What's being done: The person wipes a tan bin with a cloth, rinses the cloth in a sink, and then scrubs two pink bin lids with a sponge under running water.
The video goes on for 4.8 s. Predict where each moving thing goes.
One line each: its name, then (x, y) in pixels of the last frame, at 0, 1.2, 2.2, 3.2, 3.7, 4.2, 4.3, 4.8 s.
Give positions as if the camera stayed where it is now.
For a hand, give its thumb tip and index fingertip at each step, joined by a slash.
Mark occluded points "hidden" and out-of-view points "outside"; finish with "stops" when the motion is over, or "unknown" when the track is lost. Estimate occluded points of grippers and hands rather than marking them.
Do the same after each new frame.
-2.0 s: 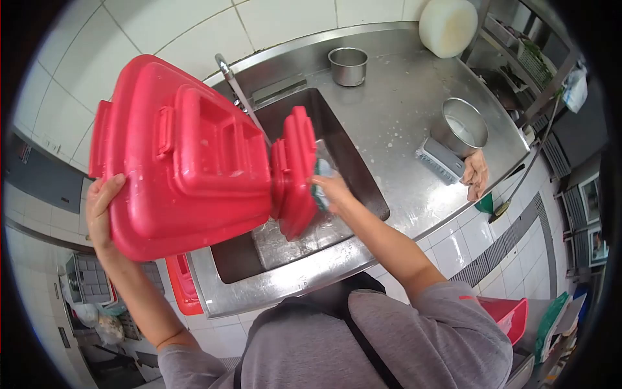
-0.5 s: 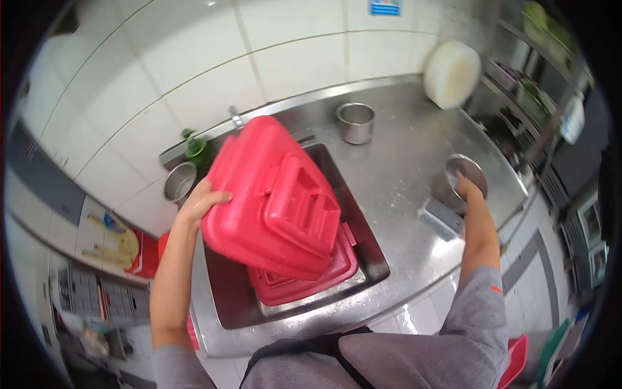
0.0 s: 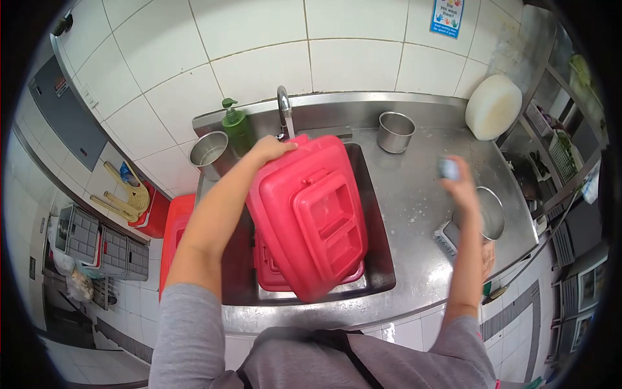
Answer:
pink bin lid: (309, 214) (320, 227) (294, 252) (287, 217) (301, 221) (301, 229) (301, 231) (294, 248)
blue-green sponge: (448, 169) (302, 186) (328, 211) (315, 174) (270, 228) (288, 226) (303, 222) (326, 229)
left hand: (292, 148)/(278, 152) (319, 168)/(308, 182) (248, 230)/(246, 236) (232, 210)/(244, 217) (248, 204)/(262, 214) (247, 219)/(258, 230) (248, 224)/(258, 233) (240, 238)/(249, 247)
right hand: (443, 183)/(449, 159) (297, 193)/(307, 177) (316, 211)/(319, 190) (307, 177)/(324, 168) (266, 241)/(263, 223) (287, 233)/(294, 215) (298, 227)/(307, 215) (324, 230)/(328, 221)

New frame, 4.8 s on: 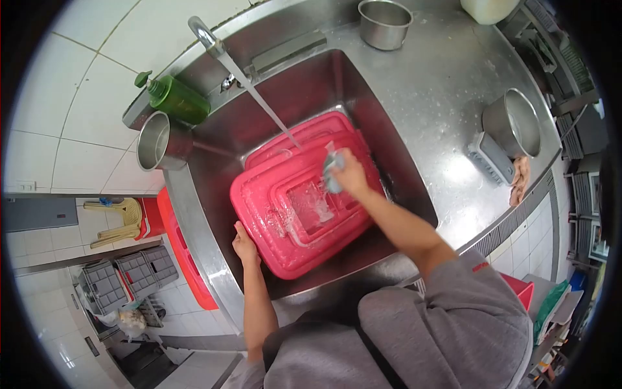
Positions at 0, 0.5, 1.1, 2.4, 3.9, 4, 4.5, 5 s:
pink bin lid: (303, 204) (314, 194) (313, 209) (276, 188) (262, 168) (267, 172) (266, 183) (266, 161)
blue-green sponge: (333, 171) (361, 171) (274, 164) (226, 88) (247, 76) (231, 87) (326, 107) (309, 208)
left hand: (238, 224)/(252, 225) (247, 209)/(261, 212) (252, 215)/(272, 225) (234, 180)/(246, 179) (172, 169)/(187, 170) (177, 163)/(185, 179) (174, 193)/(191, 207) (183, 139)/(194, 141)
right hand: (332, 174)/(333, 160) (360, 191)/(363, 181) (268, 161)/(275, 146) (211, 90)/(217, 80) (241, 76)/(244, 69) (233, 96)/(236, 76) (318, 110)/(329, 101) (299, 204)/(318, 195)

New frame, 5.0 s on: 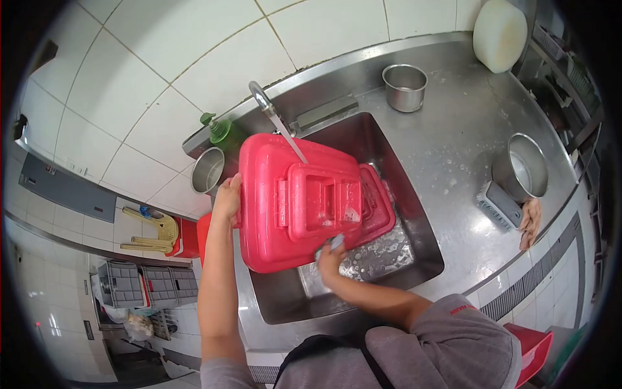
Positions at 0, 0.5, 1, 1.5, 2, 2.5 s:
pink bin lid: (299, 201) (292, 205) (308, 187) (309, 176) (318, 172) (299, 198)
blue-green sponge: (331, 246) (247, 147) (267, 140) (401, 199) (517, 158) (522, 189)
left hand: (238, 173)/(245, 177) (246, 158)/(255, 164) (265, 124)/(268, 137) (286, 121)/(267, 118) (327, 125)/(318, 107) (283, 150)/(268, 150)
right hand: (325, 244)/(342, 239) (278, 140)/(278, 119) (289, 138)/(290, 121) (405, 203)/(409, 181) (515, 161)/(518, 153) (290, 113)/(295, 105)

